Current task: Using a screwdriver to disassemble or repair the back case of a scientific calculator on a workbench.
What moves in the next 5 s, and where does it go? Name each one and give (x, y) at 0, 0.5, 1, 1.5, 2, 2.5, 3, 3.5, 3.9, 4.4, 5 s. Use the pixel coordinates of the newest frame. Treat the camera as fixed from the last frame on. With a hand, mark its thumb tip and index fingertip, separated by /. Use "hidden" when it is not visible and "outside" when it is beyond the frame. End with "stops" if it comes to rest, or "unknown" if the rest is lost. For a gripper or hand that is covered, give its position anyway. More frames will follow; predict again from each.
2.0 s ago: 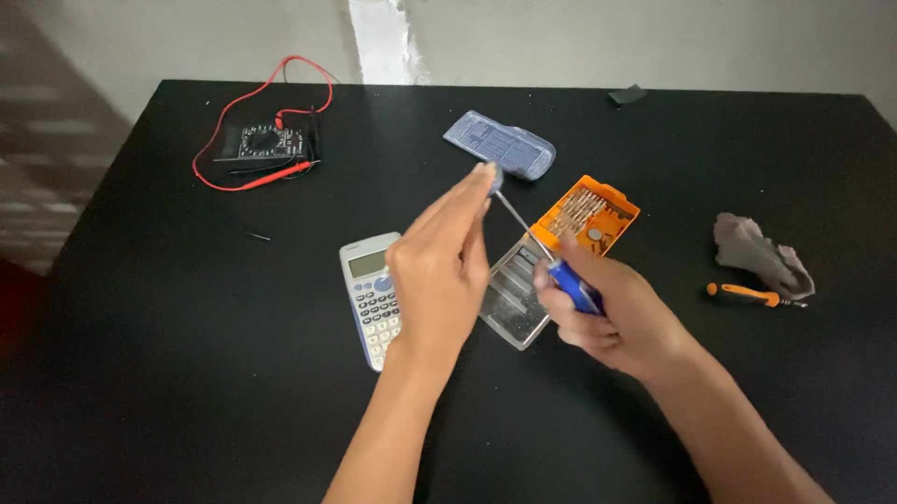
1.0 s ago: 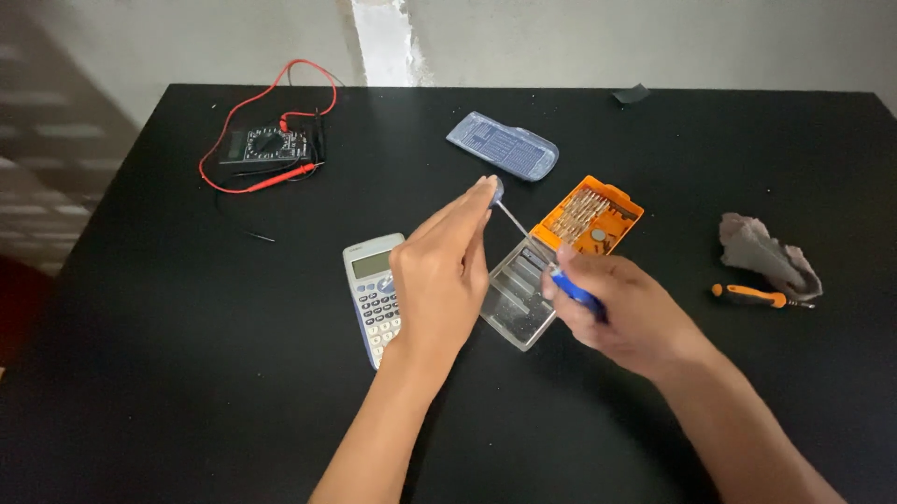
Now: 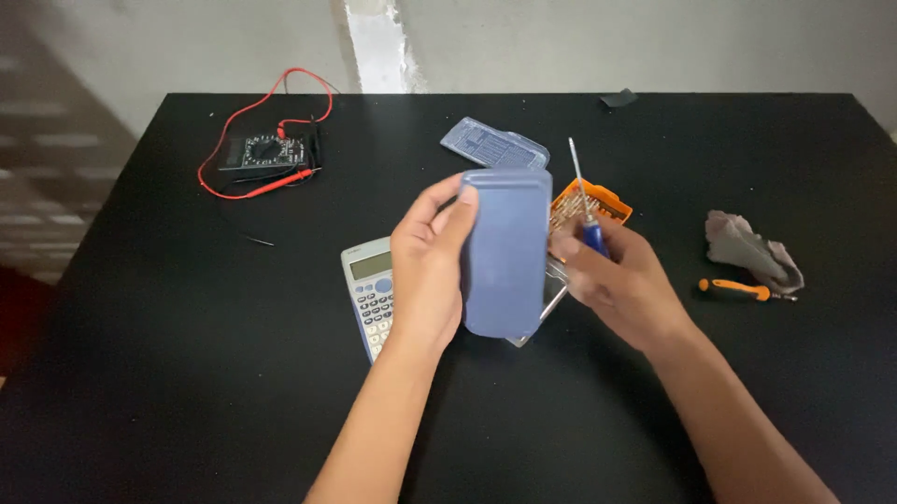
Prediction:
blue-handled screwdriver: (590, 224) (552, 250) (602, 235) (675, 232) (659, 274) (651, 271) (578, 259) (554, 256) (553, 256) (566, 243) (576, 237)
blue-backed calculator: (505, 253) (477, 234) (434, 205) (605, 324) (613, 353) (604, 360) stops
orange screwdriver bit case with clear lid: (558, 248) (558, 248) (558, 248) (558, 248) (556, 254) (546, 263) stops
left hand: (470, 195)/(474, 177) (424, 198)/(423, 186) (464, 197)/(425, 175) (616, 331)/(593, 269) (551, 332)/(504, 245) (491, 322)/(482, 229) (482, 312)/(476, 233) (474, 312)/(460, 279) (472, 313)/(462, 281) (482, 278)/(483, 268) (485, 270)/(489, 258)
right hand: (562, 246)/(558, 246) (531, 274)/(518, 264) (568, 251)/(568, 242) (639, 251)/(626, 259) (644, 321)/(642, 300) (635, 321)/(639, 297) (599, 266)/(611, 231) (576, 245)/(575, 230) (574, 247)/(573, 232) (603, 234)/(592, 221) (610, 225)/(605, 214)

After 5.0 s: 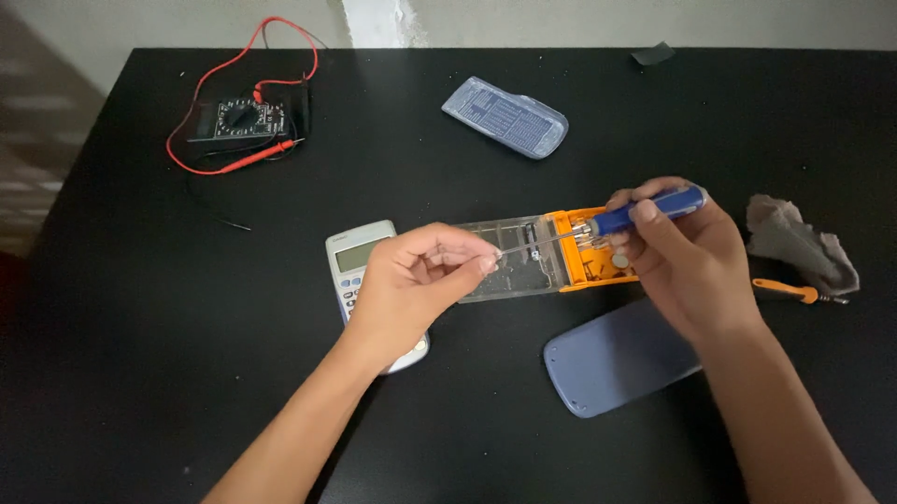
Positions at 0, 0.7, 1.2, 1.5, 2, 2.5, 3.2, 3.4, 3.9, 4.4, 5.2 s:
blue-handled screwdriver: (600, 225) (598, 226) (605, 232) (636, 253) (662, 353) (634, 367) (626, 361) (626, 362) (622, 363) (621, 359) (621, 369)
left hand: (491, 265)/(496, 252) (487, 265)/(493, 248) (488, 268)/(494, 252) (514, 309)/(519, 290) (584, 408)/(606, 392) (582, 414)/(589, 408) (579, 419)/(591, 411) (578, 418)/(588, 414) (580, 420)/(588, 419) (579, 414)/(587, 417) (605, 430)/(606, 401)
right hand: (643, 213)/(637, 200) (646, 216)/(637, 203) (645, 228)/(647, 210) (675, 248)/(673, 218) (671, 344)/(682, 303) (616, 372)/(644, 317) (596, 382)/(626, 316) (594, 383)/(624, 314) (590, 381)/(623, 313) (588, 380)/(624, 319) (597, 378)/(626, 335)

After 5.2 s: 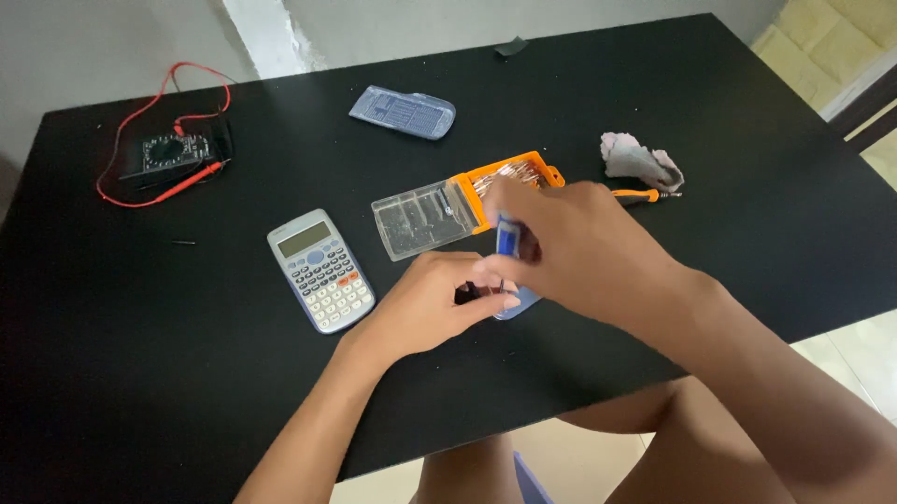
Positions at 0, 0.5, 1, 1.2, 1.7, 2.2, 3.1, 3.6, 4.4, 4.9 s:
blue-handled screwdriver: (506, 249) (510, 260) (507, 271) (505, 273) (517, 282) (528, 292) (517, 281) (524, 286) (522, 293) (517, 282)
left hand: (512, 304)/(512, 289) (485, 321)/(502, 297) (465, 318)/(497, 300) (467, 315)/(502, 293) (482, 320)/(507, 292) (509, 326)/(508, 289) (505, 325)/(500, 292) (509, 323)/(505, 286) stops
right hand: (492, 261)/(503, 223) (520, 278)/(508, 240) (487, 291)/(520, 245) (512, 283)/(516, 260) (523, 288)/(569, 262) (534, 312)/(533, 261) (511, 296)/(524, 251) (517, 289)/(558, 256) (527, 302)/(531, 249) (546, 275)/(518, 260)

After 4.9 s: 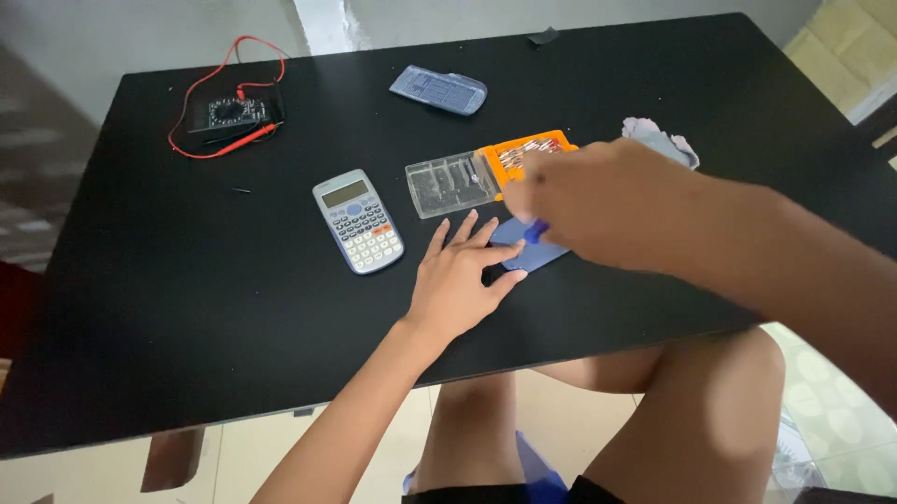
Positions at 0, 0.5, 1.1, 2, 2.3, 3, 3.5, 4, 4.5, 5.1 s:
blue-handled screwdriver: (534, 232) (552, 235) (669, 270) (560, 157) (487, 136) (481, 153) (476, 157) (479, 169) (487, 175) (489, 183)
blue-backed calculator: (540, 242) (540, 242) (558, 208) (396, 8) outside outside (384, 16) (429, 34) (438, 45) (438, 45)
left hand: (523, 273)/(521, 245) (524, 277)/(522, 243) (518, 259)/(518, 233) (453, 110)/(456, 87) (408, 100)/(419, 93) (402, 101)/(403, 83) (411, 113)/(415, 104) (409, 133)/(430, 95) (411, 138)/(433, 103) (415, 137)/(438, 106)
right hand: (560, 226)/(536, 213) (544, 223)/(572, 215) (721, 249)/(709, 263) (579, 168)/(555, 156) (495, 142)/(482, 135) (478, 162)/(464, 143) (477, 160)/(469, 146) (474, 157)/(480, 201) (479, 163)/(491, 208) (487, 173)/(486, 212)

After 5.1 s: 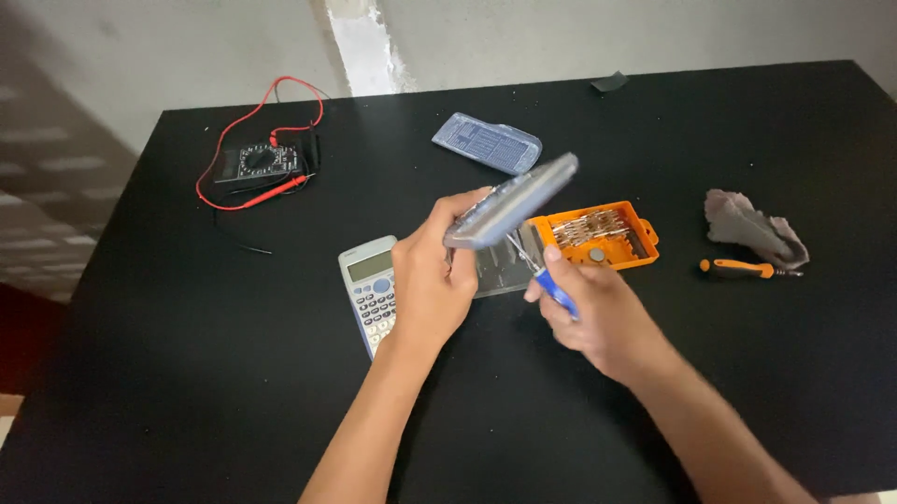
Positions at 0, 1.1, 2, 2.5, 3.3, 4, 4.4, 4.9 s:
blue-handled screwdriver: (542, 277) (535, 274) (534, 282) (538, 284) (530, 281) (573, 272) (670, 243) (669, 344)
blue-backed calculator: (510, 202) (498, 192) (471, 198) (454, 196) (461, 194) (448, 183) (551, 275) (571, 353)
left hand: (458, 229)/(490, 197) (464, 220)/(483, 191) (471, 216)/(479, 197) (477, 220)/(483, 216) (471, 218)/(479, 225) (471, 244)/(472, 211) (528, 346)/(546, 270) (531, 369)/(515, 350)
right hand: (541, 266)/(536, 310) (530, 272)/(520, 308) (516, 274)/(518, 304) (547, 252)/(542, 287) (525, 271)/(523, 296) (570, 250)/(556, 285) (599, 242)/(594, 199) (630, 359)/(632, 361)

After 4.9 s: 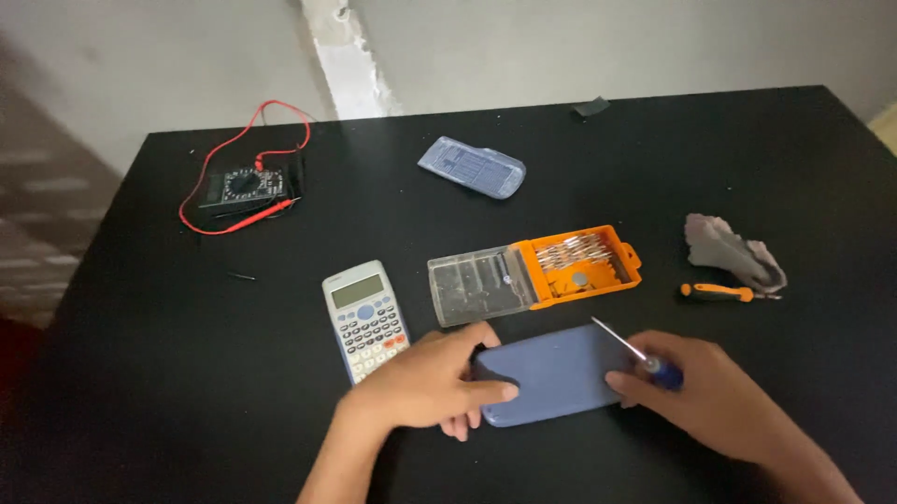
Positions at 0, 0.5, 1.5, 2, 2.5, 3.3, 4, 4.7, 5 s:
blue-handled screwdriver: (652, 364) (633, 348) (555, 255) (532, 259) (518, 271) (559, 233) (562, 232) (556, 231) (543, 235)
left hand: (513, 392)/(497, 372) (492, 373)/(480, 341) (436, 263)/(444, 262) (434, 267)/(446, 267) (437, 268)/(446, 266) (468, 256)/(475, 247) (472, 253)/(476, 240) (463, 248)/(464, 234) (453, 239)/(457, 223)
right hand: (614, 379)/(616, 381) (605, 372)/(626, 365) (577, 241)/(578, 231) (553, 260)/(555, 239) (533, 283)/(539, 256) (600, 227)/(595, 216) (603, 224)/(599, 214) (598, 230)/(594, 218) (584, 249)/(585, 230)

